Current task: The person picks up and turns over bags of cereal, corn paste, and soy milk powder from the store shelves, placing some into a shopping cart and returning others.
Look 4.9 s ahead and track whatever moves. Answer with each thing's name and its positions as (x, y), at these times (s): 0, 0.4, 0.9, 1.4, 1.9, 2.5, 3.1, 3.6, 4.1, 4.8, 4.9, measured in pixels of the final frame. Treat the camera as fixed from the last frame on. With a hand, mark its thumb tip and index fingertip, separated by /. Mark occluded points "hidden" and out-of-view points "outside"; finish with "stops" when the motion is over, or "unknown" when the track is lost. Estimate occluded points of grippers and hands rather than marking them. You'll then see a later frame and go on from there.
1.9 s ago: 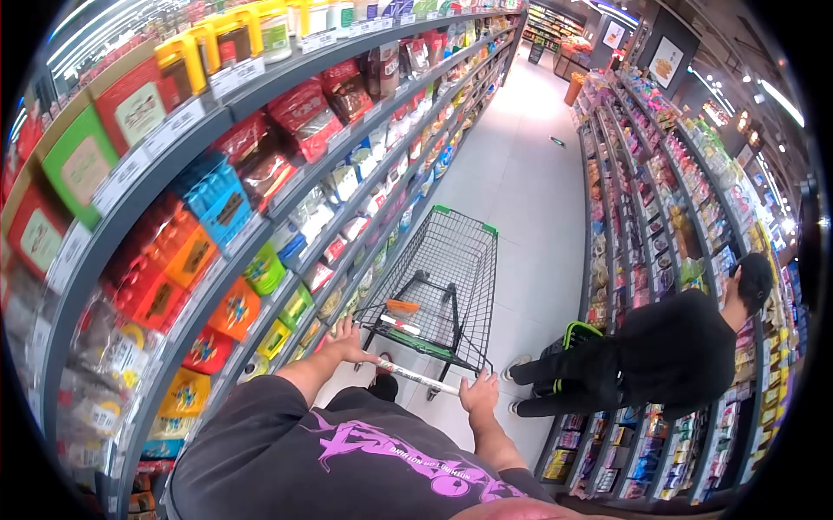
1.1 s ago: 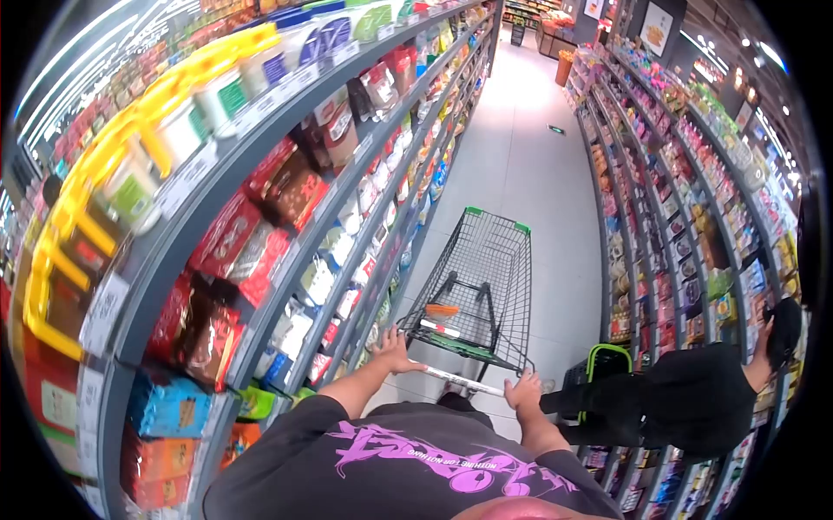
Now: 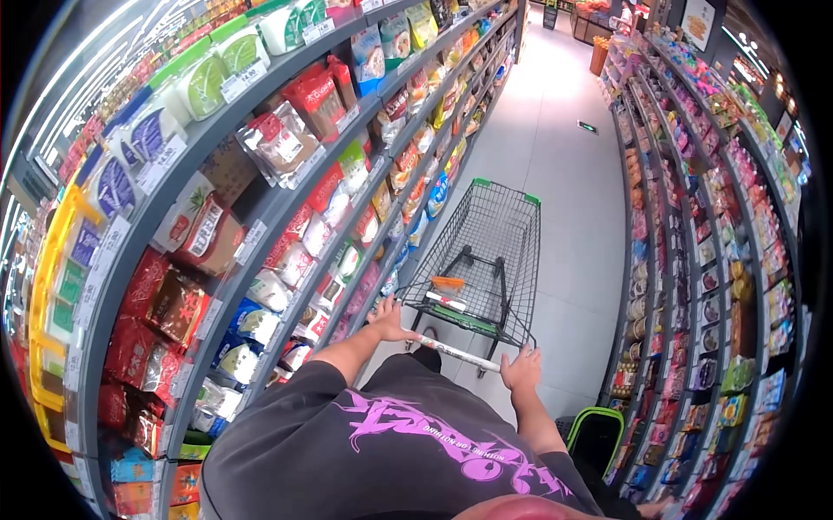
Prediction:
wire shopping cart with green corners: (478, 263) (483, 215) (486, 179) (490, 155) (500, 145) (493, 94) (490, 126) (496, 131) (498, 126) (508, 96) (508, 96)
brown and white cereal bag: hidden (395, 115) (395, 115) (394, 115) (421, 113) (492, 149) (533, 160) (506, 173) (492, 200) (501, 180) (501, 180)
left hand: (420, 340)/(396, 301) (434, 282)/(411, 251) (444, 227)/(425, 204) (402, 114)/(392, 123) (417, 108)/(413, 106) (481, 125)/(486, 120) (469, 171)/(459, 150) (472, 174)/(460, 178) (476, 170)/(468, 170) (432, 45)/(423, 37) (438, 44)/(424, 35)
right hand: (505, 357)/(530, 345) (513, 300)/(536, 290) (494, 255)/(502, 246) (501, 215)/(504, 220) (507, 207)/(502, 215) (501, 121)/(496, 129) (523, 127)/(528, 128) (513, 148)/(513, 142) (508, 184)/(505, 183) (520, 154)/(520, 152) (523, 156)/(522, 150)

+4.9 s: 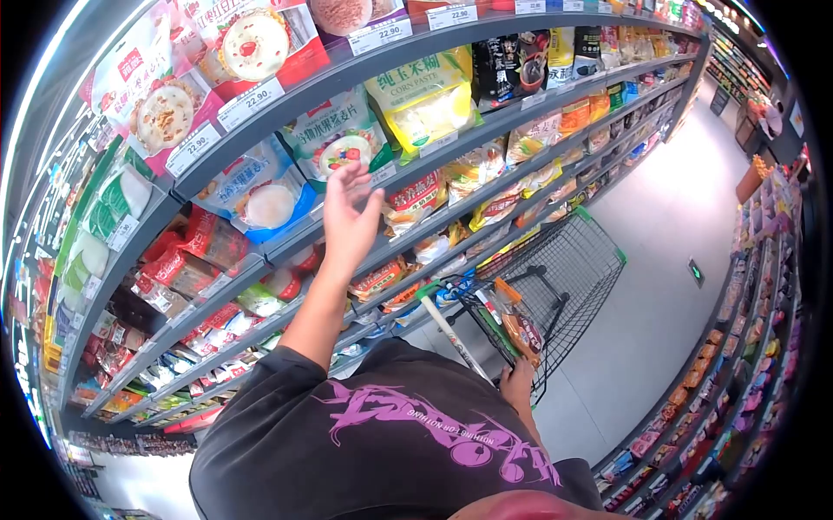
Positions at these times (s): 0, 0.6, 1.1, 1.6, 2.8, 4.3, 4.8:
wire shopping cart with green corners: (540, 291) (540, 291) (540, 291) (540, 291) (585, 251) (624, 219) (624, 219)
yellow corn paste bag: (423, 101) (432, 90) (522, 265) (522, 315) (574, 288) stops
left hand: (381, 192)/(358, 164) (440, 116)/(410, 106) (490, 265)/(504, 262) (468, 314)/(487, 288) (501, 299)/(494, 283) (516, 74)/(488, 57) (517, 81)/(494, 63)
right hand: (506, 369)/(517, 358) (520, 382)/(522, 374) (570, 313)/(543, 290) (536, 323)/(541, 318) (563, 314)/(563, 312) (604, 219)/(595, 220) (583, 184)/(572, 189)

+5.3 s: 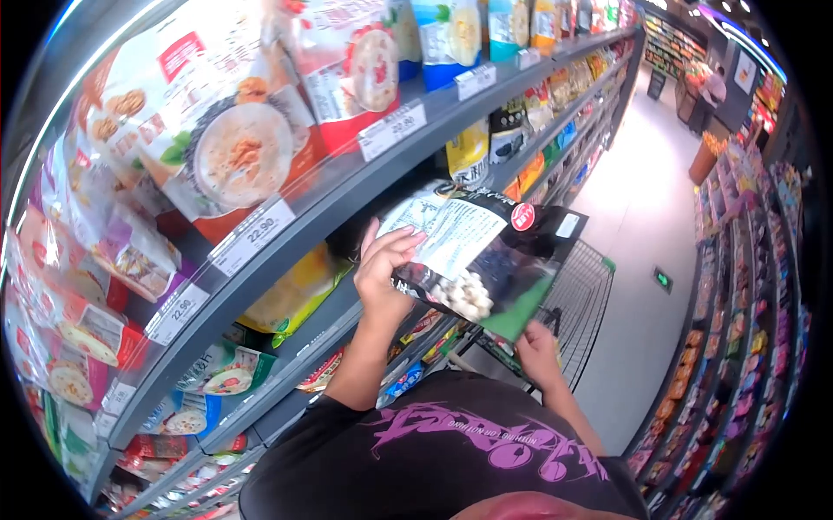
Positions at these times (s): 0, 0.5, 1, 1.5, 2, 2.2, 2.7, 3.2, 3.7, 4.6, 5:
black sesame paste bag: (479, 253) (600, 311) (562, 293) (576, 297) (570, 313) (560, 339) (558, 321) (565, 304) stops
yellow and white soy milk powder bag: (469, 153) (469, 153) (469, 153) (469, 153) (469, 153) (469, 153) (469, 153) (469, 153) (469, 153) (552, 216) (606, 313)
left hand: (419, 253)/(407, 260) (549, 361)/(559, 324) (550, 330)/(551, 300) (571, 333)/(568, 298) (555, 328)/(554, 305) (544, 337)/(553, 311) (512, 320)/(508, 300) (472, 357)/(467, 338) (482, 221)/(460, 198) (534, 240)/(540, 222) (571, 313)/(577, 289)
right hand: (511, 328)/(502, 330) (594, 292)/(590, 283) (617, 305)/(600, 294) (617, 334)/(609, 327) (610, 346)/(634, 329) (620, 357)/(666, 317) (610, 304)/(609, 297) (573, 317)/(573, 318) (565, 369)/(566, 361) (608, 334)/(602, 329) (621, 294)/(590, 287)

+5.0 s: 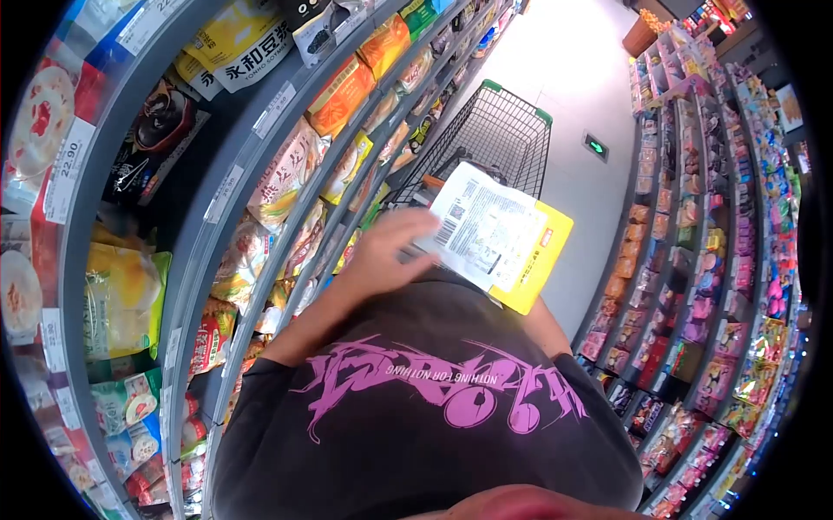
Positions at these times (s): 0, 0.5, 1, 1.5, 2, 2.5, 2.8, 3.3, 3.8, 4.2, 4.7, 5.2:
wire shopping cart with green corners: (484, 162) (484, 162) (484, 162) (484, 156) (489, 144) (489, 144) (492, 147) (489, 147) (486, 143) (480, 144) (487, 148) (487, 148)
black sesame paste bag: (476, 188) (476, 188) (476, 188) (476, 188) (476, 188) (488, 172) (494, 172) (493, 157) stops
yellow and white soy milk powder bag: (495, 237) (444, 204) (453, 225) (482, 144) (440, 183) (444, 174) (444, 174) (443, 166) (435, 184) (443, 168) stops
black and green soy milk powder bag: (325, 23) (325, 23) (325, 23) (325, 23) (325, 23) (325, 23) (325, 23) (325, 23) (325, 23) (325, 23) outside (456, 81)
left hand: (430, 252)/(434, 218) (403, 198)/(409, 187) (420, 210)/(427, 217) (401, 199)/(383, 198) (405, 194)/(390, 190) (405, 195)/(389, 192) (404, 196)/(389, 193) (405, 194)/(389, 191) (404, 196)/(389, 193) (400, 194)/(384, 191) (323, 15)/(259, 14) (435, 97)/(453, 76)
right hand: (519, 206)/(475, 193) (512, 206)/(477, 203) (481, 234)/(479, 232) (485, 152)/(486, 151) (438, 185)/(441, 182) (464, 197)/(466, 176) (461, 191)/(477, 171) (442, 182)/(443, 165) (436, 198)/(435, 185) (448, 194)/(448, 183) (469, 228)/(465, 216) (522, 157)/(472, 143)

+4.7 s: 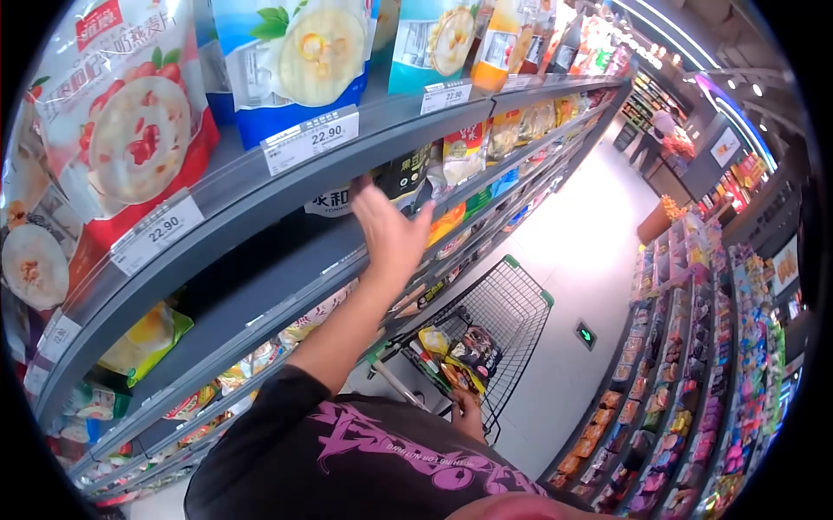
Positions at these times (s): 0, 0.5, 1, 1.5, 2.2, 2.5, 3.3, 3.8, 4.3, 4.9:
wire shopping cart with green corners: (479, 335) (479, 335) (479, 335) (479, 335) (497, 322) (503, 315) (529, 298) (541, 279) (553, 264) (562, 250)
black and green soy milk powder bag: (405, 175) (504, 318) (490, 372) (493, 364) (550, 235) stops
left hand: (422, 204)/(374, 175) (485, 326)/(504, 315) (469, 349)/(470, 333) (437, 364)/(422, 331) (426, 382)/(408, 336) (437, 368)/(419, 322) (490, 322)/(472, 281) (513, 293)/(494, 268) (531, 271)/(512, 250) (544, 257)/(527, 240)
right hand: (456, 404)/(456, 393) (525, 373)/(491, 352) (531, 361)/(521, 346) (516, 370)/(513, 370) (472, 341)/(471, 336) (509, 399)/(516, 391) (547, 370)/(553, 358) (564, 342)/(568, 330) (566, 310)/(572, 312) (572, 289)/(572, 296)

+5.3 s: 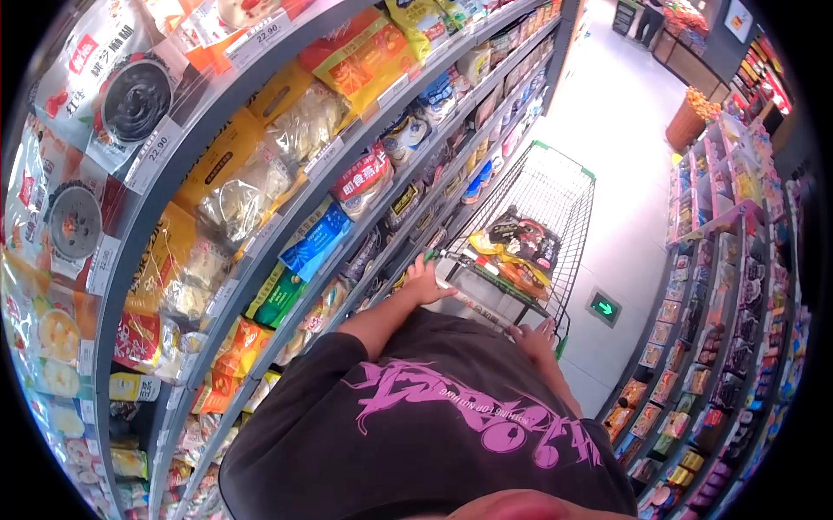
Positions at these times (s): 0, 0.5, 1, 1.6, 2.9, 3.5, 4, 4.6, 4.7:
wire shopping cart with green corners: (523, 234) (526, 224) (533, 212) stops
blue, red and white oatmeal bag: (363, 181) (363, 181) (366, 172) (395, 184) (517, 235) (548, 204) (567, 223) stops
left hand: (455, 293)/(430, 259) (372, 202)/(336, 198) (369, 185)/(355, 180) (387, 205)/(387, 197) (471, 224)/(485, 229) (471, 266)/(467, 260) (463, 271)/(460, 265) (479, 134)/(466, 106) (469, 85)/(446, 60)
right hand: (512, 328)/(519, 327) (516, 323)/(524, 319) (500, 265)/(492, 270) (398, 168)/(391, 170) (549, 232)/(545, 223) (559, 217)/(554, 202) (527, 268)/(528, 265) (545, 278)/(546, 263) (548, 275)/(549, 260)

